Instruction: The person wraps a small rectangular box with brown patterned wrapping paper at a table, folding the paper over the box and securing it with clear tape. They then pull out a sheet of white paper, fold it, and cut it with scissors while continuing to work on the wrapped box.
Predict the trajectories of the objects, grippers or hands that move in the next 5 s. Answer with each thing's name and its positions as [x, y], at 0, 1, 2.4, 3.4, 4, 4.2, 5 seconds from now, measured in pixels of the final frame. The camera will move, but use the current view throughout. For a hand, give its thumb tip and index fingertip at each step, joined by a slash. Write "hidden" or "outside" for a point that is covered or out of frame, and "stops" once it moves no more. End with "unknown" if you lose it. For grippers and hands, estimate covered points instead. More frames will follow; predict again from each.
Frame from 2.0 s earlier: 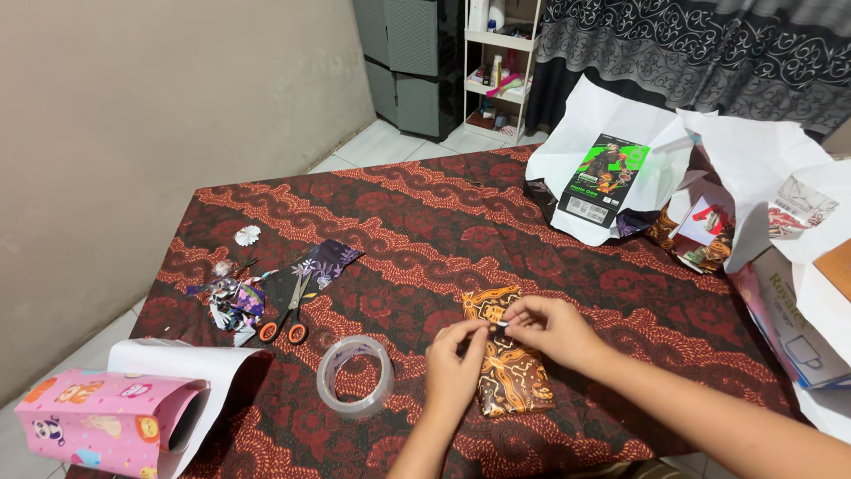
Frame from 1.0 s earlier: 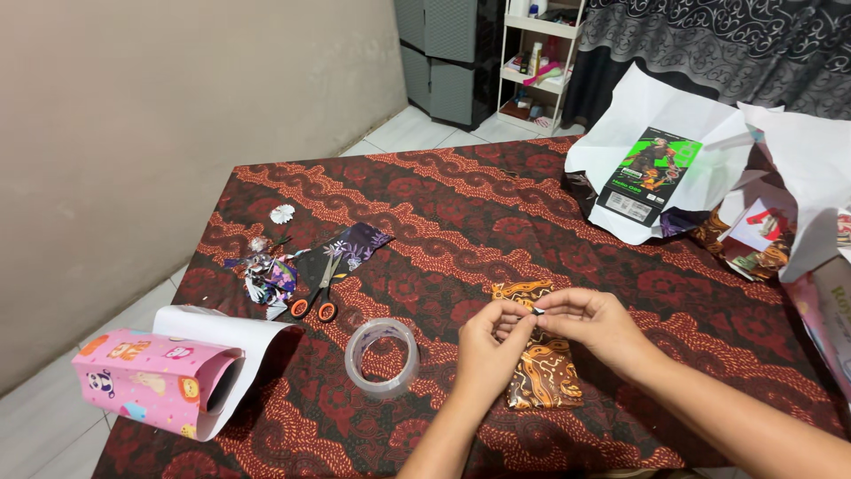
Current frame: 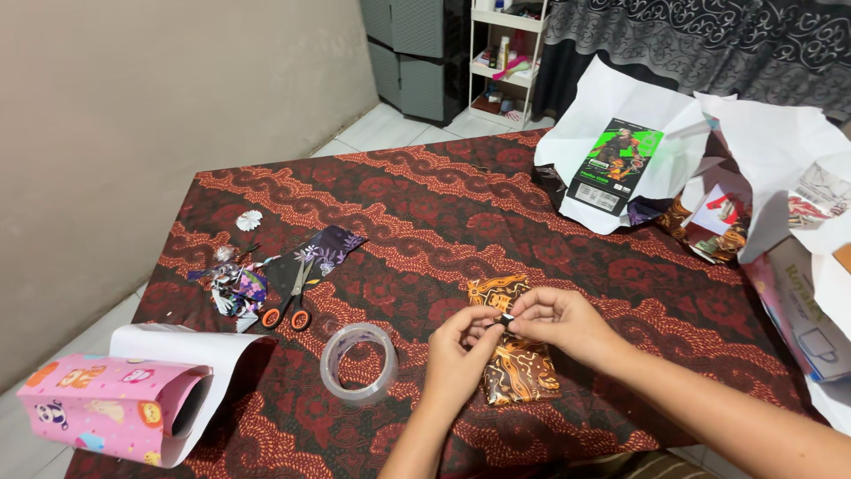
small dark folded paper piece: [505, 319] [505, 328] [495, 330] [498, 332] [516, 313] [541, 302] hidden
pink cartoon wrapping paper with white back: [133, 392] [133, 392] [133, 392] [133, 392] [133, 392] [133, 392] [177, 381]
left hand: [499, 329]/[499, 315] [507, 338]/[503, 320] [501, 336]/[498, 319] [502, 337]/[500, 322] [500, 335]/[501, 321] [494, 335]/[492, 315] [170, 372]/[74, 403]
right hand: [516, 327]/[513, 317] [515, 329]/[505, 322] [520, 323]/[511, 323] [519, 332]/[510, 329] [533, 312]/[528, 313] [562, 298]/[557, 301] [477, 270]/[474, 263]

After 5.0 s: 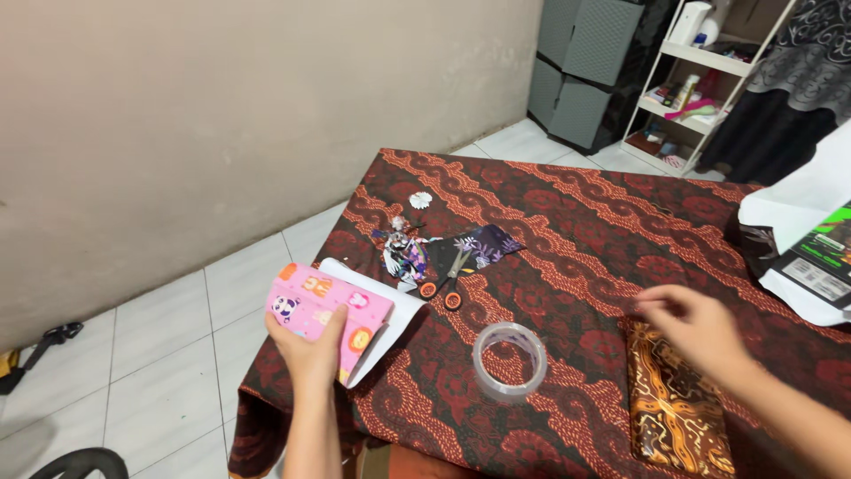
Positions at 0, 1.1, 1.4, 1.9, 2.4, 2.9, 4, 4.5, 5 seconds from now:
pink cartoon wrapping paper with white back: [339, 317] [355, 304] [396, 265] [586, 296] [713, 252] [807, 229] [697, 299] [685, 321] [685, 339]
black glasses case: hidden hidden hidden hidden hidden [597, 303] [471, 326] [445, 324] [311, 317]
left hand: [343, 309]/[270, 307] [353, 306]/[326, 295] [386, 289]/[378, 257] [503, 276]/[542, 271] [577, 307]/[604, 307] [606, 329]/[591, 298] [453, 281]/[473, 283] [436, 291]/[450, 298] [340, 287]/[286, 276]
right hand: [646, 309]/[641, 300] [449, 321]/[443, 327] [491, 293]/[454, 303] [678, 230]/[639, 229] outside outside outside outside outside

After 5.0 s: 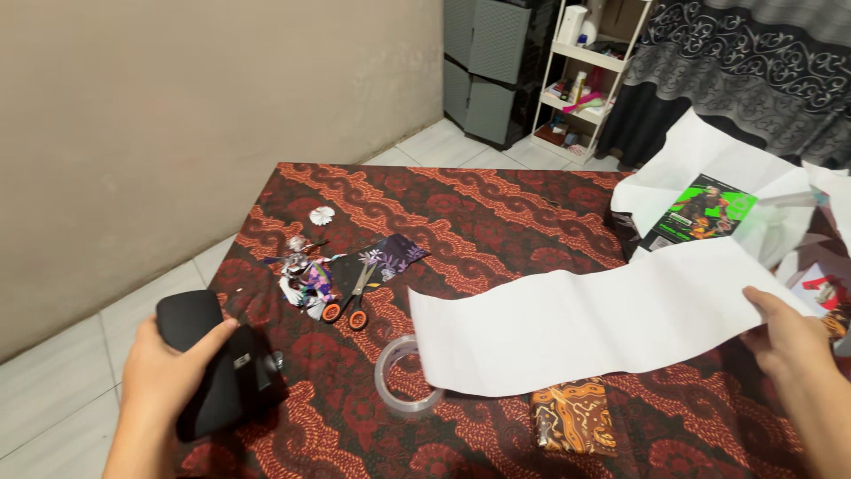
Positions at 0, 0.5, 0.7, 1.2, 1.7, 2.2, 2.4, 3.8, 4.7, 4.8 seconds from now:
pink cartoon wrapping paper with white back: [592, 323] [592, 315] [606, 307] [597, 306] [584, 289] [564, 285] [551, 263] [470, 264] [501, 257] [527, 244]
black glasses case: [199, 362] [216, 367] stops
black and orange scissors: [354, 295] [354, 295] [354, 295] [354, 295] [354, 295] [354, 295] [354, 295] [359, 286] [386, 308] [386, 308]
left hand: [232, 324]/[168, 319] [242, 334]/[193, 329] [240, 331]/[194, 340] [237, 328]/[184, 343] [210, 328]/[205, 337] [508, 347]/[546, 366] [537, 297]/[579, 315] [366, 303]/[342, 293] [382, 312]/[397, 306] [380, 311]/[396, 307]
right hand: [748, 292]/[754, 281] [722, 263]/[726, 245] [721, 253]/[710, 241] [725, 227]/[714, 225] [696, 223]/[685, 208] [626, 251]/[615, 236] [618, 274]/[606, 249] [564, 393]/[590, 446] [608, 256]/[600, 251] [646, 236]/[639, 230]

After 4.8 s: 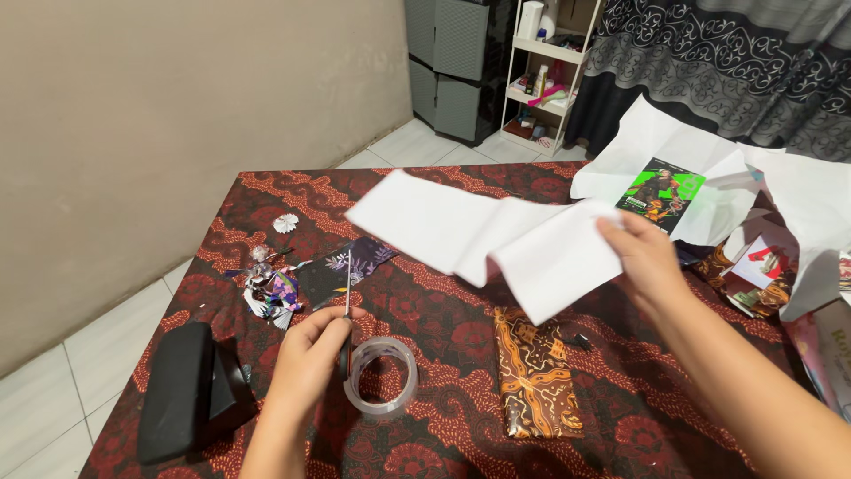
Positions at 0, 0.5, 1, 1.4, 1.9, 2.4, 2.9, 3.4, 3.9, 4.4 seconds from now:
pink cartoon wrapping paper with white back: [489, 239] [527, 264] [520, 263] [692, 176] [643, 247] [615, 302] [637, 298] stops
black and orange scissors: [347, 317] [423, 347] [453, 373] [452, 373] [467, 385] [510, 396] [537, 367] [546, 365] [700, 293] [725, 311]
left hand: [344, 321]/[361, 315] [417, 348]/[432, 346] [443, 373]/[457, 373] [445, 377]/[457, 377] [465, 385]/[477, 384] [514, 380]/[519, 374] [541, 364]/[545, 363] [548, 359]/[548, 356] [538, 368]/[530, 352] [528, 380]/[529, 371]
right hand: [600, 224]/[594, 218] [580, 314]/[574, 324] [568, 299]/[551, 244] [839, 215]/[835, 200] [681, 255]/[685, 247] [568, 349]/[571, 392] [557, 376]/[539, 356] [564, 395]/[534, 375] [664, 295]/[678, 293] [685, 307]/[713, 305]

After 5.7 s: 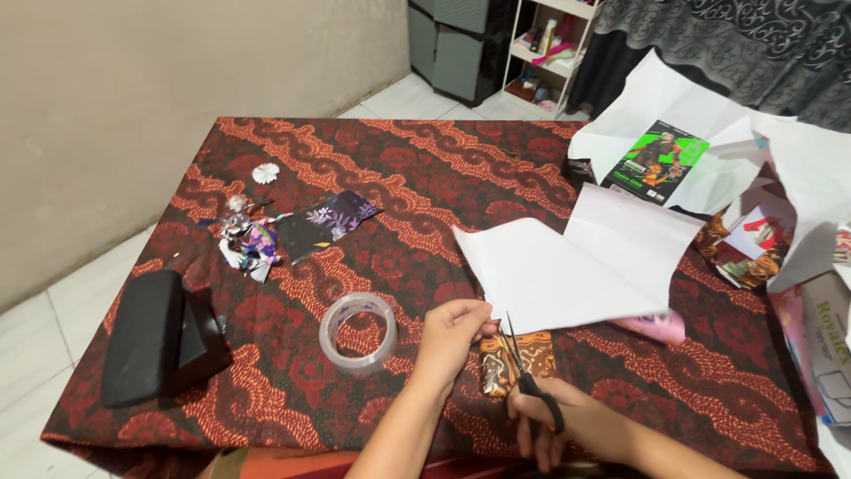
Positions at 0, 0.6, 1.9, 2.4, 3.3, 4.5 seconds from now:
pink cartoon wrapping paper with white back: [585, 269] [588, 284] [598, 286] stops
black and orange scissors: [523, 370] [529, 377] [534, 395] [535, 402] [534, 400] [534, 382]
left hand: [487, 306]/[493, 308] [486, 327]/[491, 329] [500, 354]/[507, 362] [494, 345]/[501, 356] [501, 350]/[508, 355] [507, 348]/[511, 354]
right hand: [517, 395]/[513, 417] [529, 384]/[533, 425] [530, 408]/[548, 442] [528, 420]/[550, 447] [528, 416]/[545, 445] [528, 395]/[550, 424]

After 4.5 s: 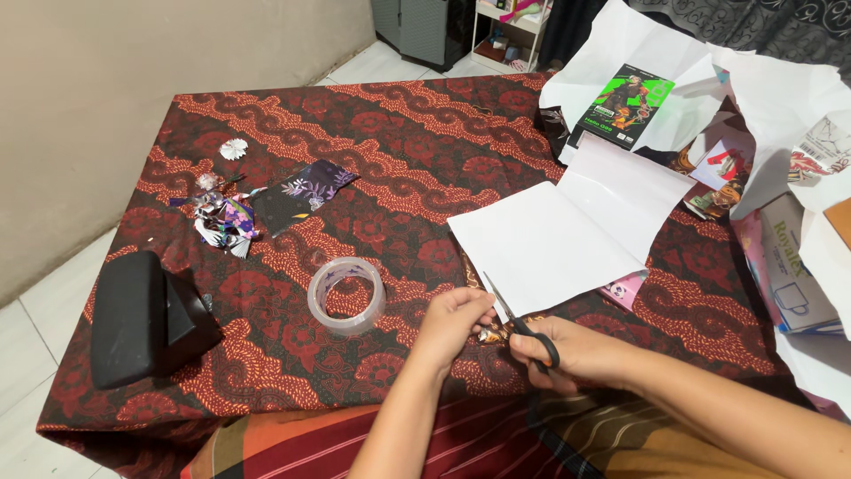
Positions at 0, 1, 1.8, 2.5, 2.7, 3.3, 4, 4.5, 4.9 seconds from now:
right hand: [511, 335]/[535, 361] [513, 347]/[537, 364] [515, 340]/[539, 363] [514, 346]/[533, 366] [515, 348]/[535, 368] [515, 349]/[540, 365] [517, 351]/[541, 367] [519, 356]/[541, 365] [520, 358]/[546, 366]

